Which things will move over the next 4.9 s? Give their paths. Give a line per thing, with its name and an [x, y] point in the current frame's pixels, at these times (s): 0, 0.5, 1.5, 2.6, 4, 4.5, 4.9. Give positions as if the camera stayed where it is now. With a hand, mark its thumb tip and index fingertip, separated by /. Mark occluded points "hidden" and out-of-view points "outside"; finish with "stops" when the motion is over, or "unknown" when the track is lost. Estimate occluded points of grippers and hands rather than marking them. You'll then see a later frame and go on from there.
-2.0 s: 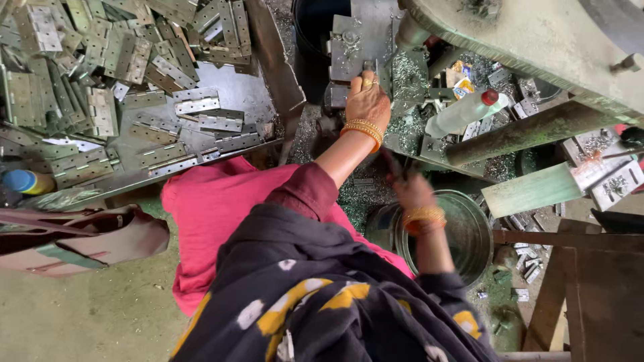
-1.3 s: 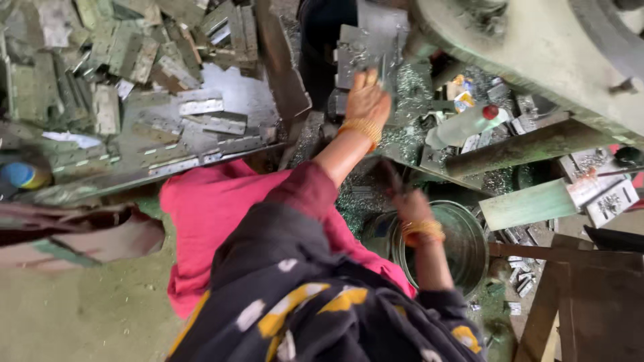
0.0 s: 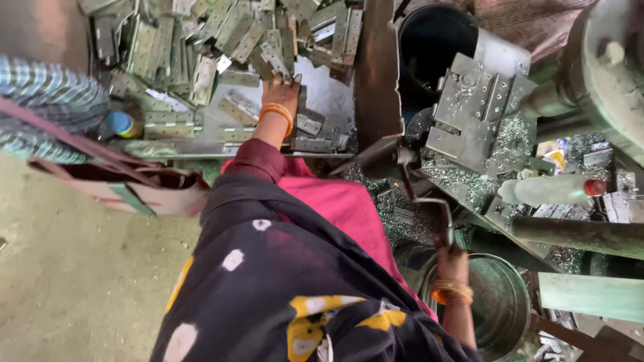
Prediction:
bent metal crank handle: [435, 202] [448, 194] [448, 197] [463, 213] [462, 205] [462, 214] [454, 210]
shiny steel hinge: [303, 83] [303, 83] [284, 92] [512, 116] [513, 97] [517, 87] [508, 84]
left hand: [294, 87]/[296, 82] [285, 95]/[282, 83] [300, 107]/[287, 96] [495, 137]/[490, 127] [487, 125]/[481, 112] [505, 118]/[499, 107] [503, 113]/[498, 103]
right hand: [443, 235]/[447, 240] [448, 237]/[453, 242] [443, 233]/[453, 242] [459, 219]/[467, 224] [450, 222]/[455, 228] [462, 223]/[468, 230] [453, 231]/[452, 231]

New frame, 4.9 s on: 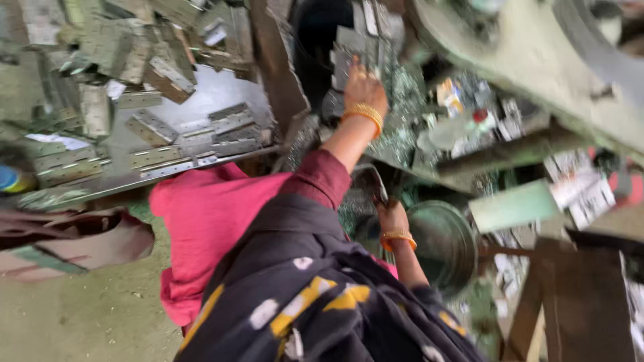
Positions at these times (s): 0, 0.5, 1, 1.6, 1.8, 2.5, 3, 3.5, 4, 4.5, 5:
bent metal crank handle: [378, 181] [384, 169] [386, 172] [382, 172] [376, 184] [385, 180] [377, 176] [376, 171] [374, 166] [387, 186] [385, 170]
dark steel hinge: [231, 119] [231, 119] [231, 119] [231, 119] [231, 119] [231, 119] [231, 119] [231, 119] [231, 115] [385, 111] [376, 84]
left hand: [382, 84]/[377, 77] [374, 132]/[390, 124] [374, 128]/[368, 118] [374, 111]/[363, 110] [375, 106]/[366, 105] [372, 104]/[366, 98] [379, 84]/[374, 70] [226, 115]/[214, 100] [229, 114]/[220, 107] [396, 133]/[393, 120] [381, 103]/[381, 99]
right hand: [383, 200]/[384, 200] [394, 178]/[402, 174] [386, 181]/[397, 178] [384, 191]/[389, 194] [378, 195]/[383, 197] [387, 195]/[396, 193] [386, 193]/[393, 201] [385, 203]/[391, 207] [385, 201]/[391, 201] [384, 199]/[391, 196] [386, 191]/[390, 192]

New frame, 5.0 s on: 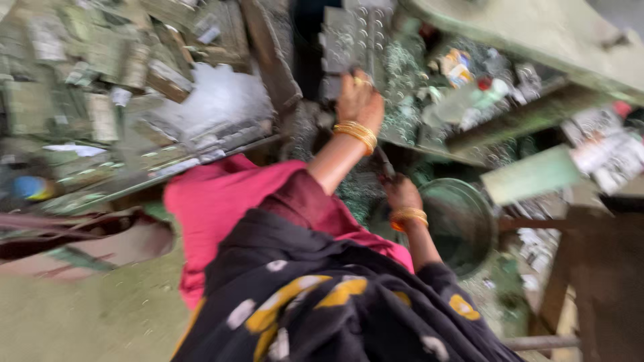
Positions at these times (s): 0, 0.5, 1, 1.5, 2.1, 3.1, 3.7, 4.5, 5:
dark steel hinge: [360, 75] [364, 80] [357, 60] [353, 60] [350, 59] hidden hidden hidden hidden
left hand: [368, 94]/[369, 90] [373, 116]/[365, 116] [366, 97]/[358, 99] [367, 89]/[363, 78] [360, 95]/[356, 86] [366, 102]/[362, 101] [365, 96]/[362, 91] [361, 86]/[356, 78] [355, 91]/[352, 81]
right hand: [385, 182]/[391, 183] [396, 185]/[405, 190] [389, 183]/[395, 188] [382, 188]/[387, 184] [385, 181]/[395, 180] [382, 179]/[391, 179] [379, 186]/[387, 193] [386, 185]/[395, 185] [384, 189]/[393, 192]

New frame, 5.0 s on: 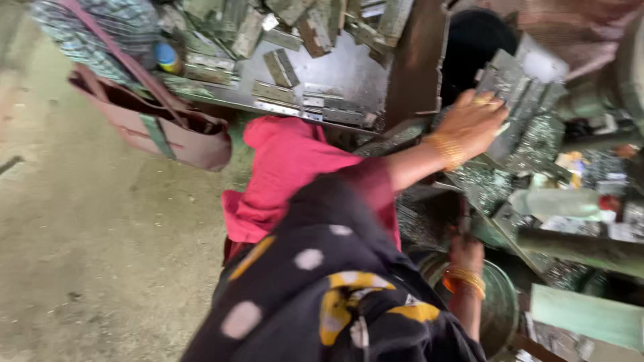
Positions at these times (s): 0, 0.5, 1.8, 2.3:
bent metal crank handle: [461, 204] [455, 200] [472, 213] [474, 208]
brownish steel hinge: [281, 68] [283, 71] [501, 131] [515, 115]
left hand: [497, 126]/[499, 114] [283, 90]/[270, 56] [497, 159]/[494, 150] [504, 142]/[501, 138]
right hand: [449, 227]/[453, 234] [450, 236]/[455, 240] [469, 225]/[473, 230] [471, 227]/[477, 238]

